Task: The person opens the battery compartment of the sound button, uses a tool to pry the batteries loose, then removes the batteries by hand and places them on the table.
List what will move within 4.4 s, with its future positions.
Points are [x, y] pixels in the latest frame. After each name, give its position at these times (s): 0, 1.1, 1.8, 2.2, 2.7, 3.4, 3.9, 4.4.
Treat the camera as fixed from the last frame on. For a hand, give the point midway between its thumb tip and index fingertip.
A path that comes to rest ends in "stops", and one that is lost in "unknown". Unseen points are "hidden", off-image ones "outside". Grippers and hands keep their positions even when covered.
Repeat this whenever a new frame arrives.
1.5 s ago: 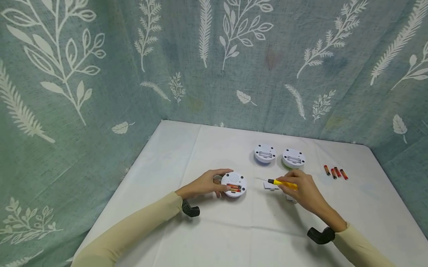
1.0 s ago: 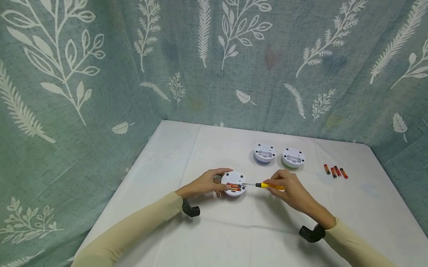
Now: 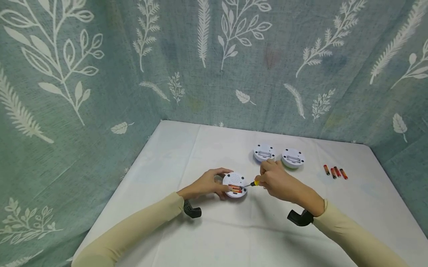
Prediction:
yellow-handled screwdriver: [255, 183] [261, 188] [260, 189] [261, 190] [269, 188] [269, 186] [262, 185] [259, 185]
right hand: [250, 184] [254, 188] [254, 189] [255, 190] [262, 189] [262, 187] [255, 186] [253, 184]

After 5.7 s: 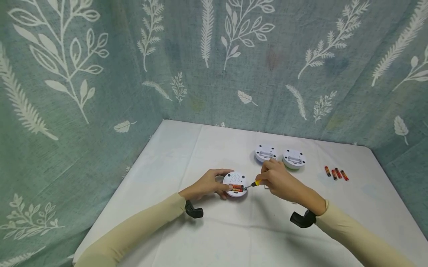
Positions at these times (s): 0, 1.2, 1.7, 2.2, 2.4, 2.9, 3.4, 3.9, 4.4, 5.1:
yellow-handled screwdriver: [257, 183] [262, 180] [258, 181] [258, 183] [262, 184] [266, 188] [267, 189] [286, 189] [305, 192] [324, 201]
right hand: [251, 183] [256, 184] [254, 185] [255, 186] [257, 186] [258, 190] [262, 193] [281, 192] [299, 194] [317, 204]

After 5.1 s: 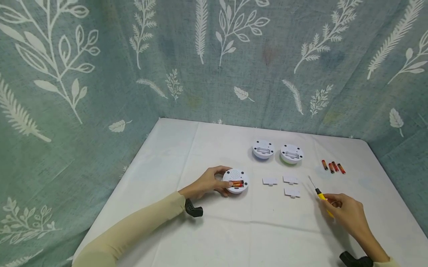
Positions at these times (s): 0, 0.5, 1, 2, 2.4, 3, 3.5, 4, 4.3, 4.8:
red and black battery: [237, 182] [237, 182] [237, 182] [237, 182] [237, 182] [237, 182] [236, 183] [237, 184] [238, 184] [248, 177]
right hand: [315, 199] [319, 203] [318, 202] [291, 181] [270, 175] [239, 179] [232, 182] [232, 184] [233, 184] [242, 178]

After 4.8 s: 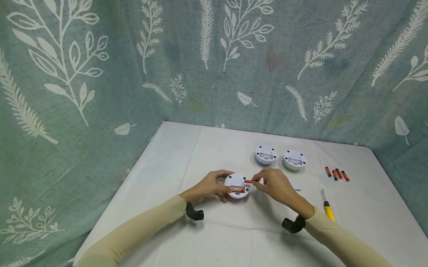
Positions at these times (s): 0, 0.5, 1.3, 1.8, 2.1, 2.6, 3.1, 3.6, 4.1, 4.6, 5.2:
red and black battery: [250, 182] [269, 171] [294, 162] [309, 161] [316, 162] [323, 164] [321, 169] stops
right hand: [244, 183] [263, 174] [290, 166] [303, 163] [312, 164] [317, 167] [317, 172] [315, 173] [315, 171] [304, 168] [279, 171]

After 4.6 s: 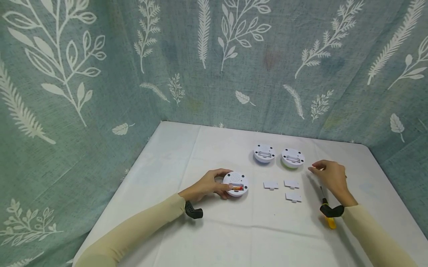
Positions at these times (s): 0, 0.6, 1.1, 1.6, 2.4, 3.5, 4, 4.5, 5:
red and black battery: [238, 188] [238, 188] [238, 188] [238, 188] [236, 189] [247, 185] [274, 175] [301, 174] [319, 175]
right hand: [302, 166] [277, 169] [253, 180] [236, 188] [230, 190] [241, 185] [268, 178] [296, 177] [313, 178]

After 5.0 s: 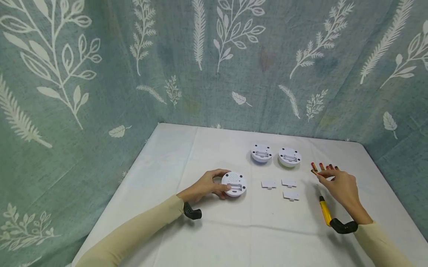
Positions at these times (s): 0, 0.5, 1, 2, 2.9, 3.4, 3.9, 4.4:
red and black battery: [315, 173] [325, 174] [329, 178] hidden [330, 182] stops
right hand: [309, 177] [320, 177] [325, 182] [318, 179] [251, 182] [237, 184] [233, 185] [231, 184]

